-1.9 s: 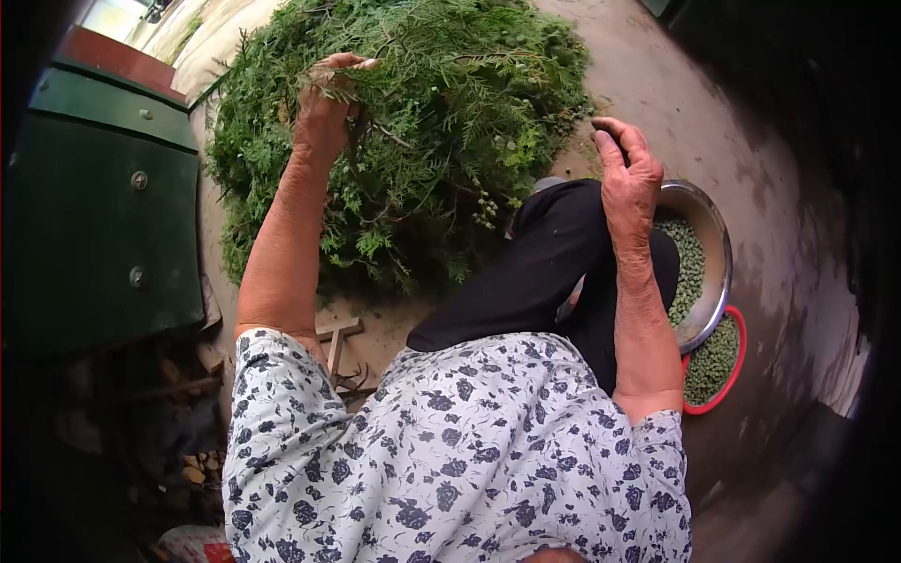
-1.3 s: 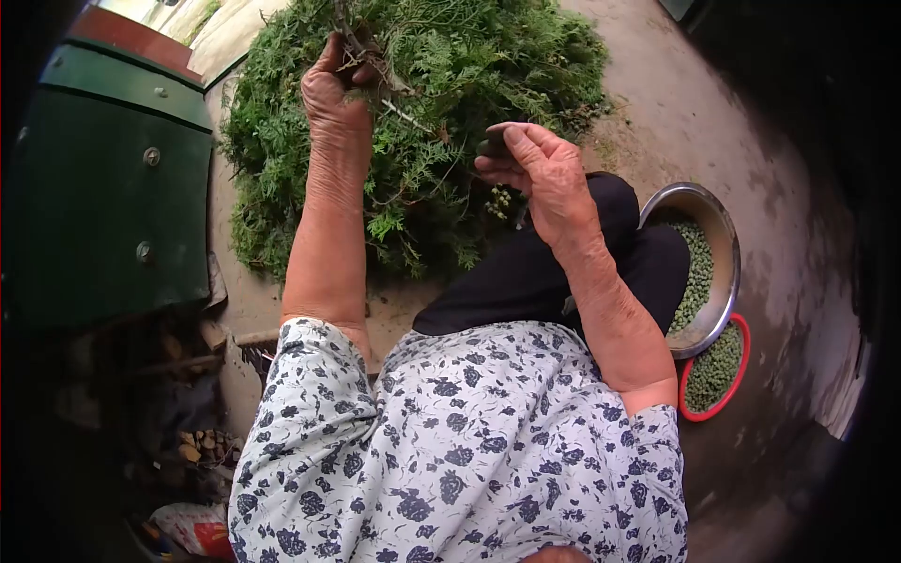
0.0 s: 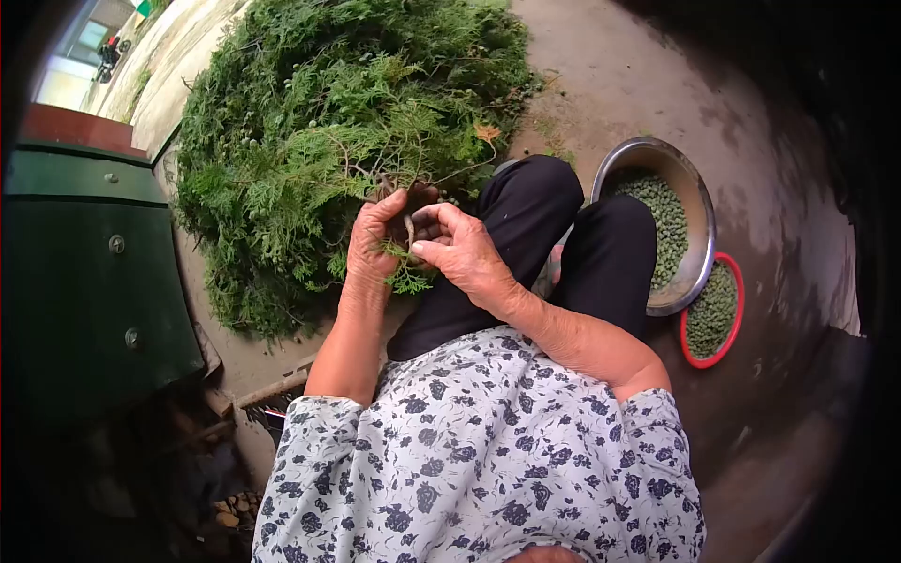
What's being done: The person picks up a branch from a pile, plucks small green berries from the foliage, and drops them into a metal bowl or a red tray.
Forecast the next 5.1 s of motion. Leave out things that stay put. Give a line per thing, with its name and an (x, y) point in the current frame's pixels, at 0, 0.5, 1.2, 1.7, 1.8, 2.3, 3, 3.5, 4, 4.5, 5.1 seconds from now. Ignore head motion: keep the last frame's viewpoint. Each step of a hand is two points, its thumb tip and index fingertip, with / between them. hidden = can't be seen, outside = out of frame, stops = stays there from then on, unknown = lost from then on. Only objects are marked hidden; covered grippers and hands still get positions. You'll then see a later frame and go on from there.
leafy cypress branch: (380, 152) (472, 17) (564, 107) (544, 123) (536, 121) (519, 116) (537, 133) (549, 142) (559, 145) (567, 165) (562, 238)
small green berries: hidden hidden hidden hidden (598, 177) (617, 171) (700, 197) hidden hidden hidden hidden
left hand: (399, 188)/(417, 188) (507, 129)/(498, 125) (571, 215)/(563, 207) (561, 219)/(554, 212) (562, 215)/(554, 206) (545, 205)/(538, 197) (549, 219)/(534, 213) (553, 227)/(541, 222) (557, 241)/(548, 235) (561, 239)/(549, 230) (572, 198)/(569, 191)
right hand: (418, 245)/(414, 224) (653, 86)/(638, 79) (654, 171)/(647, 159) (622, 178)/(615, 160) (611, 186)/(603, 167) (617, 179)/(611, 157) (697, 197)/(702, 183) (630, 177)/(648, 171) (625, 159)/(641, 152) (633, 175)/(638, 168) (578, 196)/(581, 199)

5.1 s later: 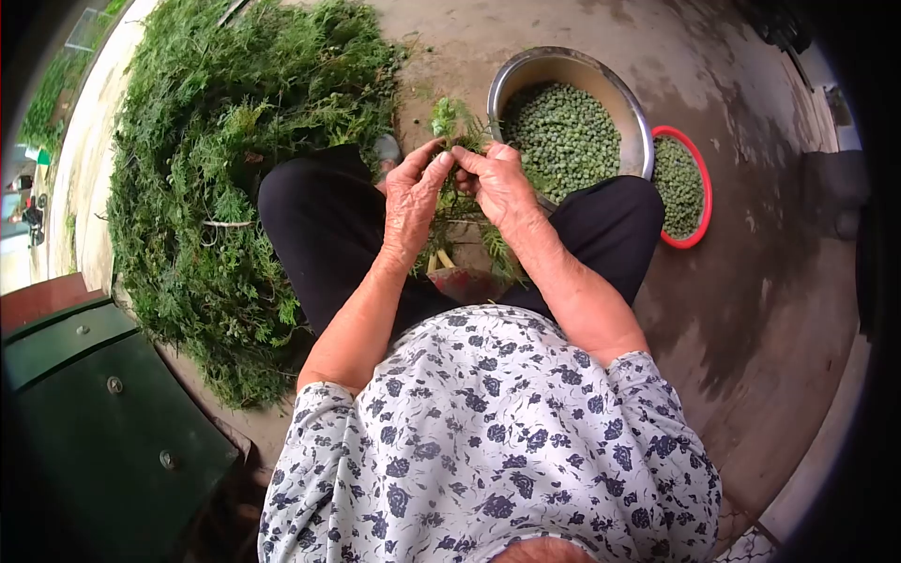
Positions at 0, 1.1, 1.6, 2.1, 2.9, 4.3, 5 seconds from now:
leafy cypress branch: (458, 197) (459, 208) (463, 215) (460, 218) (459, 211) (477, 223) (472, 218)
left hand: (444, 154)/(443, 147) (452, 180)/(440, 205) (456, 181)/(448, 204) (452, 181)/(452, 184) (454, 190)/(452, 197) (455, 215)/(468, 195) (452, 211)/(460, 186)
right hand: (453, 147)/(460, 148) (453, 180)/(462, 158) (472, 168)/(466, 165) (459, 176)/(458, 167) (594, 122)/(601, 108) (539, 132)/(543, 119) (465, 158)/(466, 155)

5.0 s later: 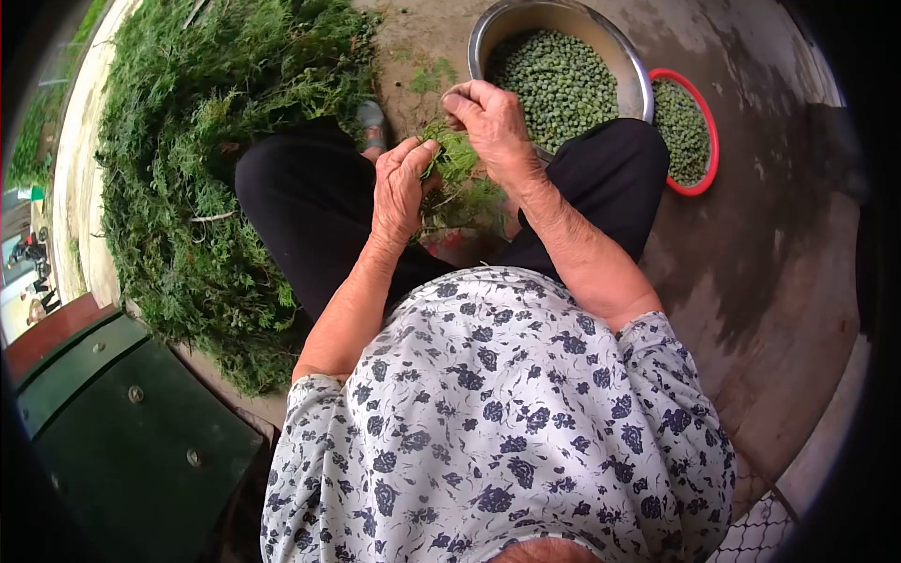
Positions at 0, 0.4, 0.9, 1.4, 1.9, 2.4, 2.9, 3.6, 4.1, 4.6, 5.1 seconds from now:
leafy cypress branch: (453, 176) (448, 158) (420, 152) (413, 145) (404, 164) (419, 179) (427, 177) (438, 155) (420, 153) (423, 154) (428, 170)
left hand: (432, 171)/(436, 143) (365, 127)/(384, 142) (343, 123)/(360, 124) (349, 134)/(363, 126) (368, 136)/(371, 137) (382, 117)/(383, 137) (414, 137)/(407, 146) (377, 125)/(369, 151) (394, 122)/(383, 127) (409, 147)/(406, 142) (405, 140)/(403, 140)
right hand: (438, 113)/(439, 110) (552, 74)/(565, 56) (449, 127)/(472, 103) (396, 181)/(388, 158) (397, 156)/(393, 141) (419, 123)/(410, 120) (422, 127)/(416, 123) (491, 127)/(489, 136) (437, 156)/(436, 156) (422, 188)/(427, 178) (427, 133)/(416, 106)

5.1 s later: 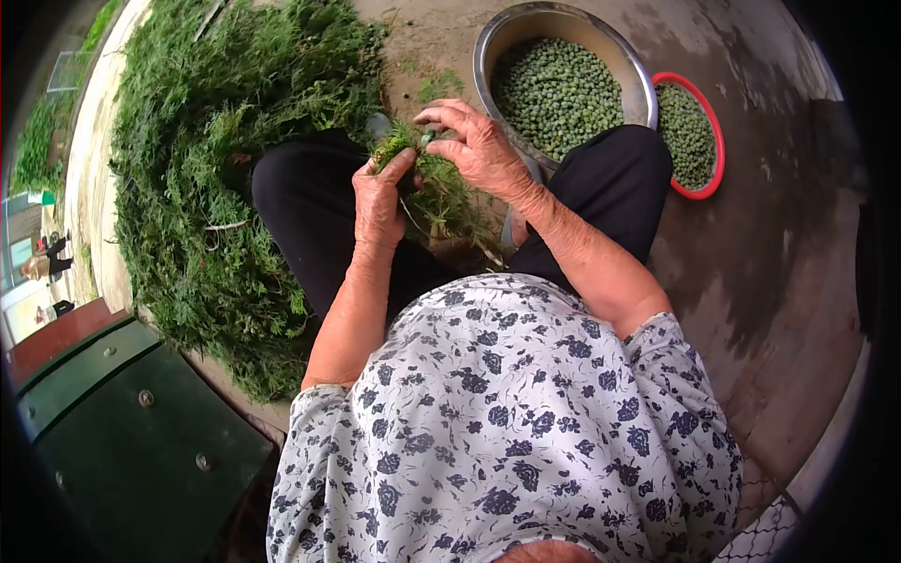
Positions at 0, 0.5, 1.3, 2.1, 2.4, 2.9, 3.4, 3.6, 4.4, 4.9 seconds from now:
leafy cypress branch: (434, 180) (432, 186) (429, 192) (441, 184) (433, 178) (431, 164) (439, 178) (437, 198) (447, 92) (427, 84)
small green berries: hidden hidden (424, 160) (526, 67) hidden hidden hidden hidden hidden hidden
left hand: (410, 151)/(409, 151) (402, 157)/(402, 152) (398, 156)/(403, 146) (398, 160)/(406, 157) (380, 157)/(390, 157) (396, 159)/(404, 149) (407, 171)/(410, 159) (392, 197)/(429, 168) (371, 148)/(331, 132) (449, 99)/(398, 99)
right hand: (432, 144)/(420, 118) (481, 104)/(480, 98) (429, 174)/(423, 152) (525, 71)/(524, 61) (562, 82)/(559, 74) (451, 151)/(448, 151) (467, 142)/(477, 145) (455, 189)/(463, 186) (485, 137)/(494, 125) (471, 159)/(482, 141)

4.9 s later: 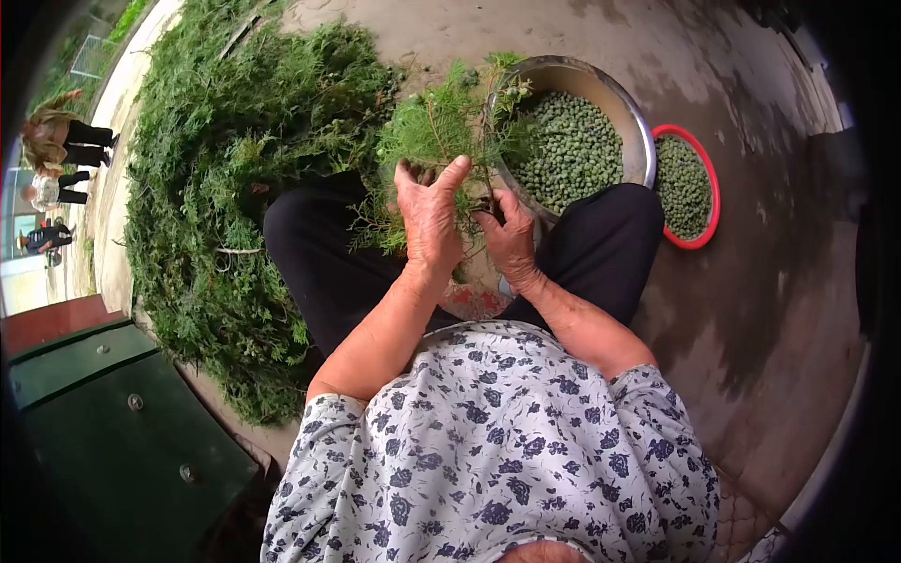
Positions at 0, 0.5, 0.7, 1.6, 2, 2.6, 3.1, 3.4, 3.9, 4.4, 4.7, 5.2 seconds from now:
leafy cypress branch: (443, 141) (424, 160) (415, 162) (439, 196) (449, 195) (438, 201) (443, 198) (446, 192) (413, 202) (446, 186) (422, 186) (448, 192)
small green berries: hidden hidden hidden hidden (444, 165) (446, 162) (518, 121) (558, 102) hidden hidden hidden hidden
left hand: (464, 160)/(416, 153) (421, 169)/(422, 164) (416, 174)/(415, 163) (443, 191)/(444, 186) (445, 190)/(444, 191) (443, 191)/(441, 189) (449, 192)/(448, 190) (443, 193)/(442, 189) (455, 192)/(448, 203) (443, 200)/(444, 208) (418, 185)/(424, 184) (451, 197)/(449, 185)
right hand: (478, 213)/(489, 196) (458, 233)/(467, 214) (454, 238)/(460, 213) (455, 156)/(450, 138) (494, 120)/(490, 123) (441, 174)/(444, 153) (463, 160)/(459, 162) (554, 105)/(556, 94) (451, 183)/(434, 161) (254, 179)/(236, 163) (481, 93)/(479, 78) (471, 135)/(470, 120)

